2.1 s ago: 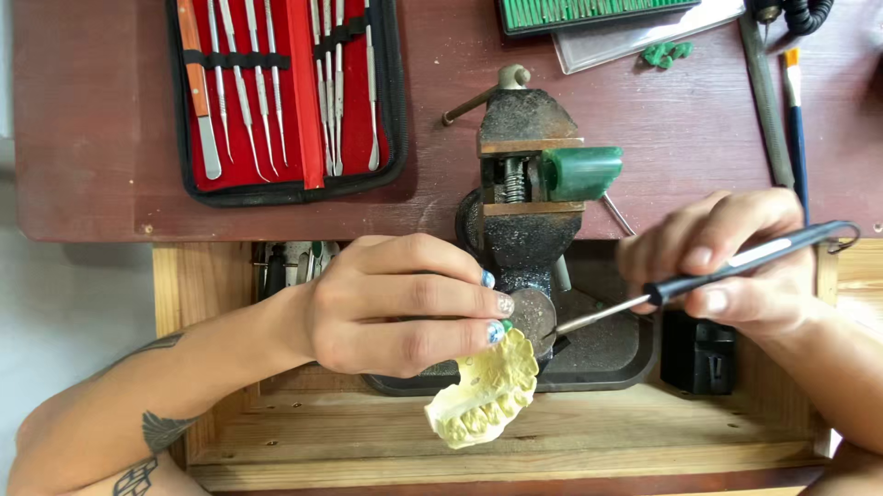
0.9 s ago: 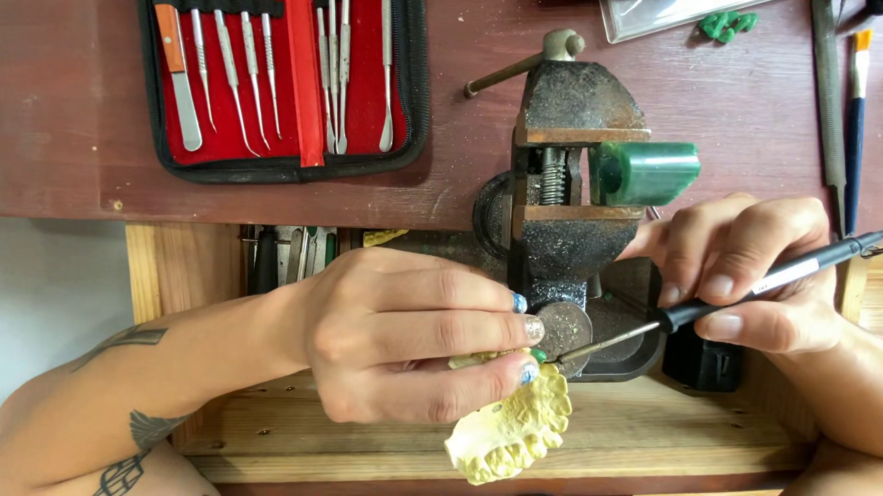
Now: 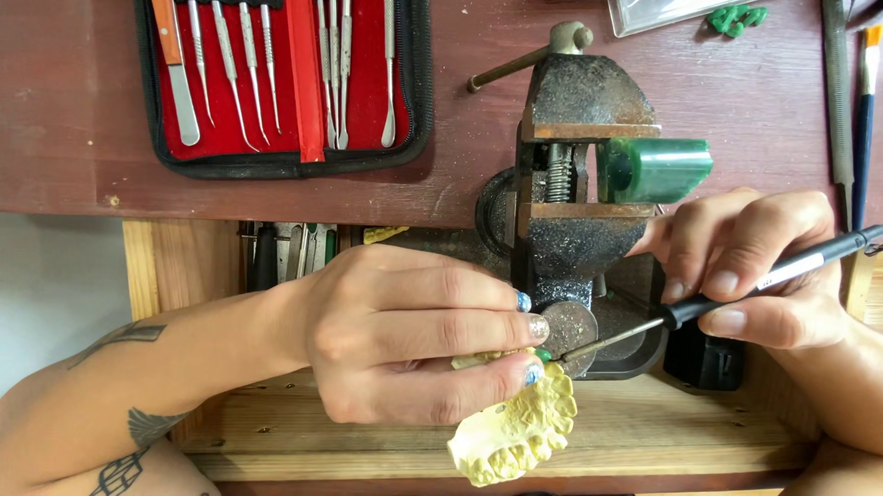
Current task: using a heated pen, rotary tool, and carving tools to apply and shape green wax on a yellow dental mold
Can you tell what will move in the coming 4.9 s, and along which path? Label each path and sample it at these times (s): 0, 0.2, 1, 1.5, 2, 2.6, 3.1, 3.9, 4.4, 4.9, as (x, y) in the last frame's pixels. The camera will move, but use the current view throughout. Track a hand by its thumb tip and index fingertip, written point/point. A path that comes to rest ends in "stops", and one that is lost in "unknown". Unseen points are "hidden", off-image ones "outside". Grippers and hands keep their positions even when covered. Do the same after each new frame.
yellow dental mold: (520, 423) (520, 424) (518, 421) (517, 421) (514, 420) (494, 454) (470, 425) (460, 344) (479, 395) (484, 383)
black heated wax pen: (724, 295) (725, 295) (723, 294) (724, 288) (720, 288) (839, 212) (827, 192) (816, 190) (813, 191) (804, 189)
left hand: (509, 371)/(512, 366) (505, 378)/(512, 370) (506, 372)/(514, 367) (503, 374)/(512, 365) (509, 373)/(512, 368) (461, 388)/(491, 375) (483, 387)/(510, 355) (468, 364)/(458, 292) (496, 375)/(498, 351) (472, 354)/(475, 349)
right hand: (713, 322)/(730, 290) (715, 321)/(725, 292) (708, 324)/(718, 293) (717, 316)/(717, 287) (708, 316)/(715, 286) (840, 222)/(848, 203) (825, 212)/(835, 186) (814, 210)/(824, 182) stops

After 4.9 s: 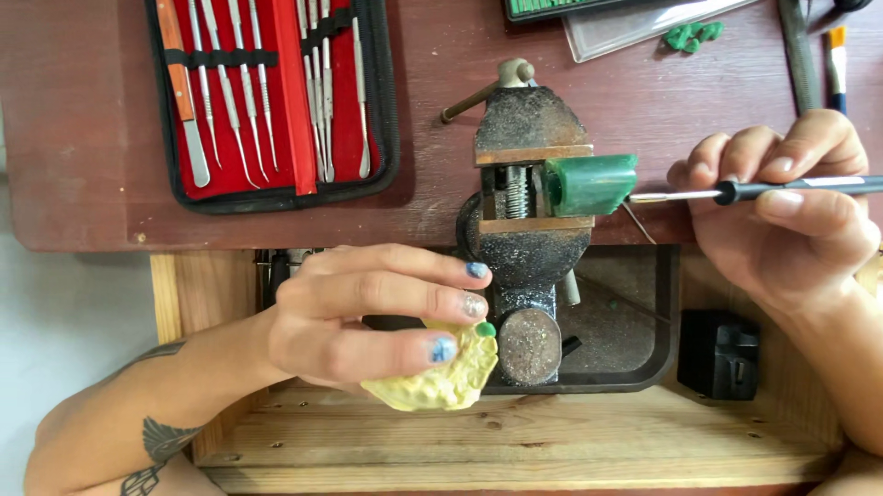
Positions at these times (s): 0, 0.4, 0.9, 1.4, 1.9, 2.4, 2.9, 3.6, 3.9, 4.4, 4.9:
yellow dental mold: (441, 380) (439, 379) (451, 384) (485, 399) stops
black heated wax pen: (759, 190) (758, 188) (765, 236) (687, 330) (673, 326) (671, 327) (671, 325) (669, 323) stops
left hand: (433, 355)/(432, 350) (383, 393)/(454, 341) (381, 402)/(475, 350) (451, 398)/(472, 388) (449, 408)/(470, 391) (456, 400)/(472, 383) (447, 404)/(472, 381) (447, 405)/(472, 382) (449, 406)/(470, 385) (456, 407)/(464, 387) (458, 408)/(469, 386)
right hand: (768, 205)/(777, 181) (770, 204)/(776, 180) (783, 255)/(786, 222) (691, 350)/(697, 322) (676, 342)/(680, 320) (673, 343)/(681, 321) (672, 338)/(683, 317) (662, 336)/(680, 316) (669, 336)/(677, 314) stops

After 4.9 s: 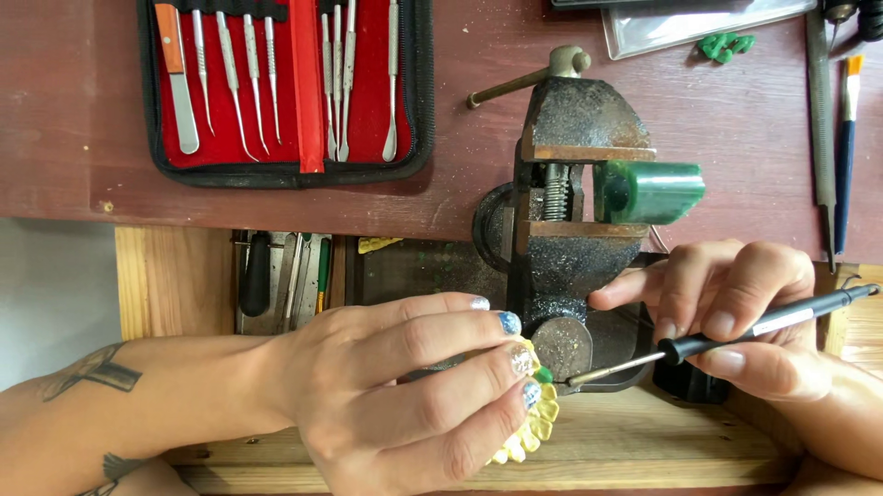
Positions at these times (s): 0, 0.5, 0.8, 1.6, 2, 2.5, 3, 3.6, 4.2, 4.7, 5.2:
yellow dental mold: (535, 419) (488, 451) (458, 413) (460, 385) (485, 380) (482, 378) (477, 374) (468, 358) stops
black heated wax pen: (720, 338) (768, 305) (768, 294) (814, 230) (796, 220) (784, 218) (784, 216) (724, 335) (695, 333) stops
left hand: (503, 427)/(510, 400) (451, 444)/(501, 406) (442, 388)/(478, 380) (475, 376)/(499, 354) (484, 381)/(519, 342) (480, 383)/(517, 338) (501, 372)/(519, 338) (502, 357)/(515, 338) (494, 347)/(512, 334) (488, 341)/(511, 336) (487, 335)/(510, 337)
right hand: (713, 354)/(725, 333) (772, 329)/(773, 294) (785, 317)/(785, 283) (816, 244)/(821, 223) (805, 237)/(810, 214) (799, 232)/(811, 209) (802, 231)/(811, 208) (736, 351)/(750, 322) (700, 350)/(720, 323) (697, 348)/(720, 321) (697, 347)/(713, 318)

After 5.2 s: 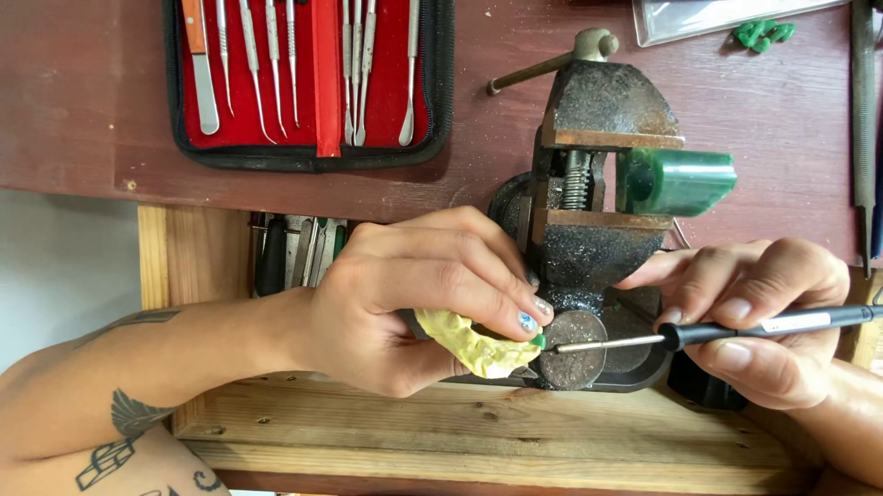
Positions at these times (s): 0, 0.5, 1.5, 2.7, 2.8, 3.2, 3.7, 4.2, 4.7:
yellow dental mold: (479, 350) (478, 352) (476, 353) (504, 412) (507, 413) (495, 373) (480, 349) (482, 346) (485, 343)
black heated wax pen: (717, 332) (717, 332) (715, 328) (818, 215) (828, 211) (830, 206) (807, 202) (812, 202) (823, 203)
left hand: (500, 328)/(524, 331) (507, 346)/(526, 334) (506, 338)/(522, 333) (491, 377)/(509, 376) (496, 380)/(514, 377) (513, 375)/(527, 343) (512, 352)/(521, 319) (507, 358)/(521, 318) (509, 345)/(525, 305)
right hand: (720, 351)/(739, 321) (717, 345)/(735, 320) (720, 343)/(735, 313) (853, 224)/(863, 205) (853, 220)/(865, 198) (851, 224)/(859, 195) (840, 218)/(851, 195) (844, 214)/(857, 195) (846, 219)/(861, 195)

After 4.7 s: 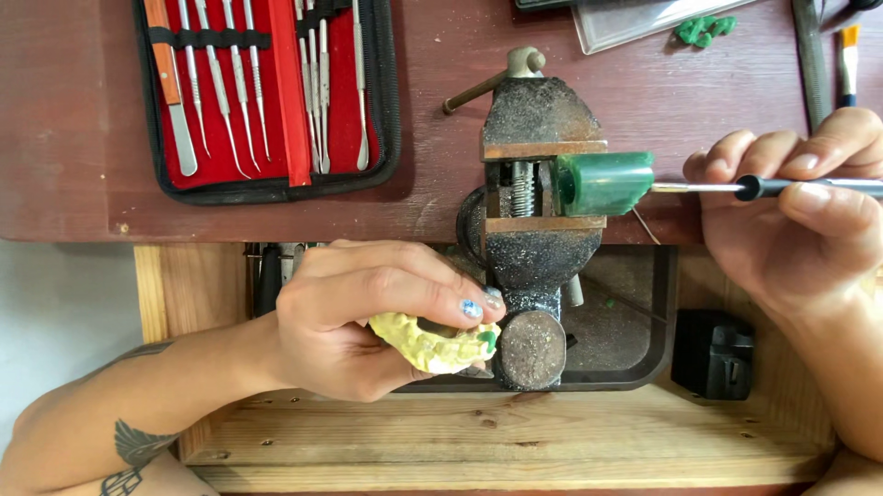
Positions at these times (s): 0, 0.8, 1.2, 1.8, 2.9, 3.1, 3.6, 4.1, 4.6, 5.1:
yellow dental mold: (433, 349) (432, 357) (426, 361) (426, 361) (427, 368) stops
black heated wax pen: (768, 187) (712, 335) (678, 336) (672, 332) (674, 330) (671, 332) (669, 329) stops
left hand: (456, 349)/(469, 310) (422, 373)/(470, 324) (396, 375)/(468, 335) (393, 381)/(470, 333) (425, 366)/(463, 343) (445, 359)/(463, 346) stops
right hand: (791, 201)/(802, 177) (740, 347)/(751, 316) (698, 348)/(707, 320) (686, 345)/(703, 318) (696, 339)/(705, 311) (689, 341)/(699, 316) (684, 337)/(695, 314) (690, 336)/(699, 312) stops

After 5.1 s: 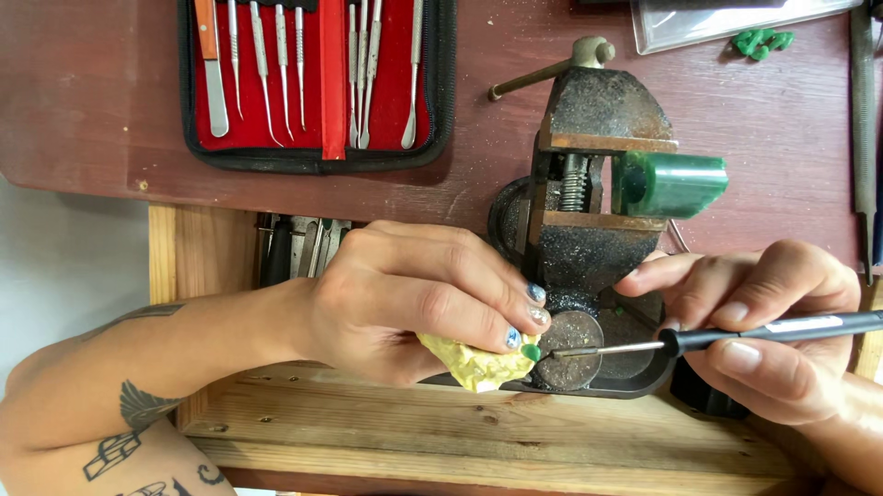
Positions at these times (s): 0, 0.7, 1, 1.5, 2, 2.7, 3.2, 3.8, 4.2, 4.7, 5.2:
yellow dental mold: (476, 362) (487, 388) (502, 395) (508, 392) (476, 367) (500, 377) (502, 393) (505, 387) stops
black heated wax pen: (715, 339) (764, 319) (832, 221) (825, 208) (852, 208) (833, 205) (830, 204) (845, 209) (734, 349) (718, 342) (718, 340)
left hand: (496, 354)/(507, 344) (468, 370)/(513, 361) (482, 380)/(494, 370) (495, 383)/(493, 374) (485, 377)/(491, 387) (521, 427)/(485, 368) (526, 459)/(505, 360) (532, 465)/(510, 348) (533, 458)/(512, 345) stops
right hand: (737, 350)/(744, 326) (792, 336)/(794, 304) (871, 233)/(870, 216) (858, 222)/(862, 204) (862, 218)/(864, 200) (852, 218)/(859, 197) (855, 215)/(863, 194) (877, 219)/(875, 202) (751, 367)/(769, 336) (733, 356)/(752, 329) (736, 353)/(751, 326)

